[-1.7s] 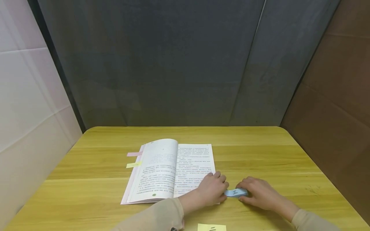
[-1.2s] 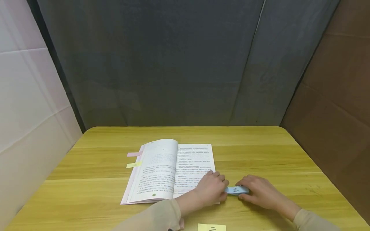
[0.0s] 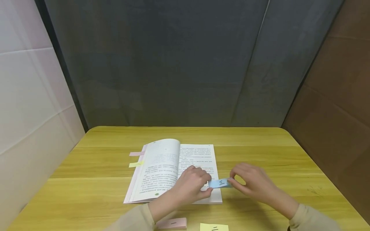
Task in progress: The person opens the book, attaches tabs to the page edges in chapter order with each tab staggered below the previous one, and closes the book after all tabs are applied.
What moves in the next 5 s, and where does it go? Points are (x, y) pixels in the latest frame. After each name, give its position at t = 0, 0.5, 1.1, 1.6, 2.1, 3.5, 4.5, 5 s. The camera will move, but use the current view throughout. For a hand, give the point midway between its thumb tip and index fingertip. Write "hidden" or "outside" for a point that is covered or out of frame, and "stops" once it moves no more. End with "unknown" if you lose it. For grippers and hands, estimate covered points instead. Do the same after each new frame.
blue sticky note pad: (220, 184) (218, 182) (215, 183) (215, 184) (216, 185) (249, 220) (250, 229) (249, 229)
single blue sticky tab: hidden hidden (216, 181) (217, 182) (217, 183) (234, 162) (228, 165) (226, 173)
left hand: (202, 183) (200, 182) (199, 183) (199, 184) (201, 185) (223, 217) (228, 225) (206, 201)
right hand: (221, 180) (219, 178) (214, 182) (213, 190) (213, 191) (236, 162) (229, 163) (225, 169)

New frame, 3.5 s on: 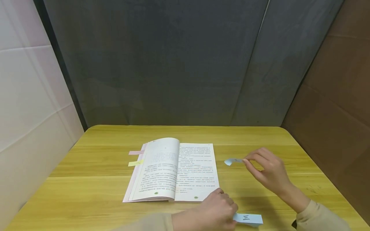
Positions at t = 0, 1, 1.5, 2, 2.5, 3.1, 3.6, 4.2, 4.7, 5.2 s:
blue sticky note pad: (248, 219) (250, 228) stops
single blue sticky tab: (234, 161) (228, 165) (226, 172) (223, 178) (220, 180) (221, 177) (220, 180) (222, 182) stops
left hand: (222, 216) (227, 224) (205, 200) (197, 190) (200, 191) (201, 189) (205, 186) (209, 192) unknown
right hand: (236, 161) (229, 163) (225, 168) (223, 172) (220, 174) (220, 174) (219, 176) (219, 178) (221, 179) (223, 179)

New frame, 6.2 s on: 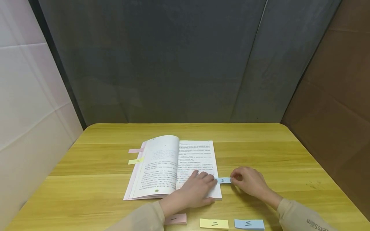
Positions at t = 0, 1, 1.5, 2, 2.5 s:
left hand: (208, 189) (182, 183) (152, 189) (138, 186) unknown
right hand: (223, 178) (219, 167) (209, 183) (208, 189) unknown

